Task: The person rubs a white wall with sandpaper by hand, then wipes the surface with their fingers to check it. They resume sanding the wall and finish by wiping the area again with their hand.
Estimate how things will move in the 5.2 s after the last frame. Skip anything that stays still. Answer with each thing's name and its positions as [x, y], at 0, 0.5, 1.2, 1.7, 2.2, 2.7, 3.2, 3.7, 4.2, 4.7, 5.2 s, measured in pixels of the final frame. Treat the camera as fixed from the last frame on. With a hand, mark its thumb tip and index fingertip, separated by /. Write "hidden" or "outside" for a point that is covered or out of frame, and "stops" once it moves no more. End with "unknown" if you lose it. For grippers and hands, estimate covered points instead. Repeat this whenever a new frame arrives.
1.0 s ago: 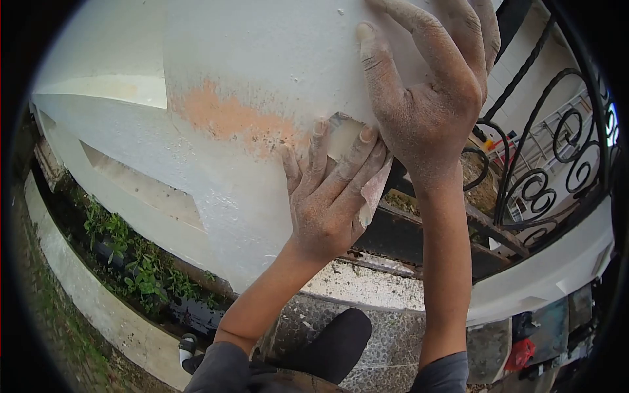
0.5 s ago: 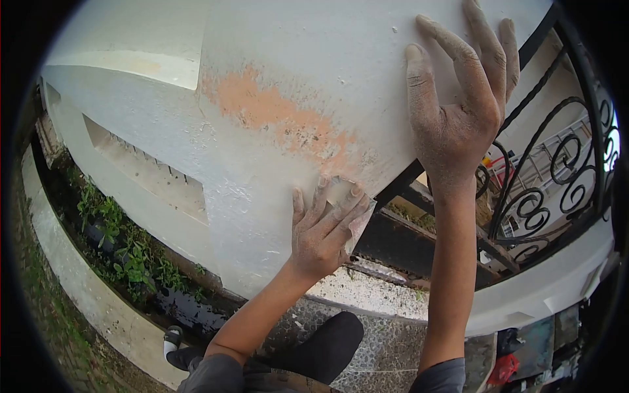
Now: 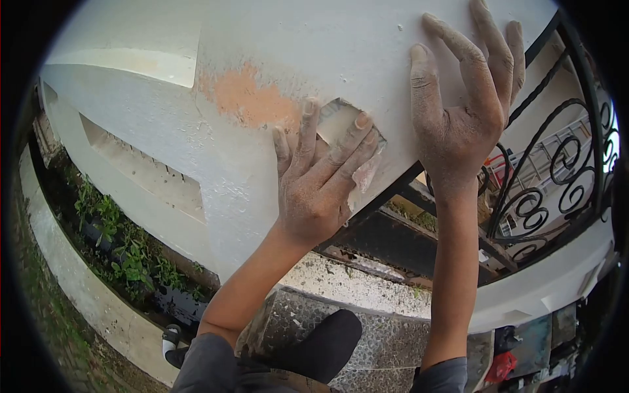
folded piece of sandpaper: [348, 142] [327, 174] [371, 151] [341, 201] [380, 168] [341, 197] [381, 164] [331, 203] [364, 151] [346, 175] [333, 157]
left hand: [360, 169]/[373, 144] [338, 191]/[357, 163] [374, 188]/[389, 162] [353, 217]/[360, 197] [377, 200]/[396, 174] [360, 208]/[370, 185] [388, 194]/[406, 166] [351, 214]/[358, 190] [374, 186]/[386, 158] [361, 200]/[372, 176] [343, 186]/[352, 161]
right hand: [437, 71]/[435, 44] [438, 69]/[437, 42] [435, 70]/[433, 41] [432, 66]/[430, 44] [441, 66]/[439, 44] [434, 16]/outside [392, 66]/[388, 24] [399, 103]/[368, 56] [399, 102]/[371, 58] [396, 98]/[372, 50] [405, 94]/[382, 51]

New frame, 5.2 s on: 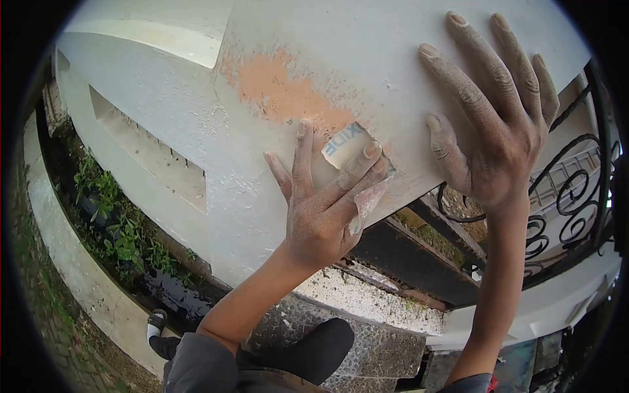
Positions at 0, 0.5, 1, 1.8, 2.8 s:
folded piece of sandpaper: [357, 164] [348, 169] [360, 189] [400, 192] [407, 183]
left hand: [364, 196]/[376, 171] [360, 194]/[372, 164] [375, 215]/[390, 189] [405, 220]/[417, 195] [410, 214]/[428, 190]
right hand: [445, 111]/[430, 62] [442, 117]/[430, 72] [440, 112]/[437, 71] [442, 96]/[442, 58] [447, 104]/[444, 71]

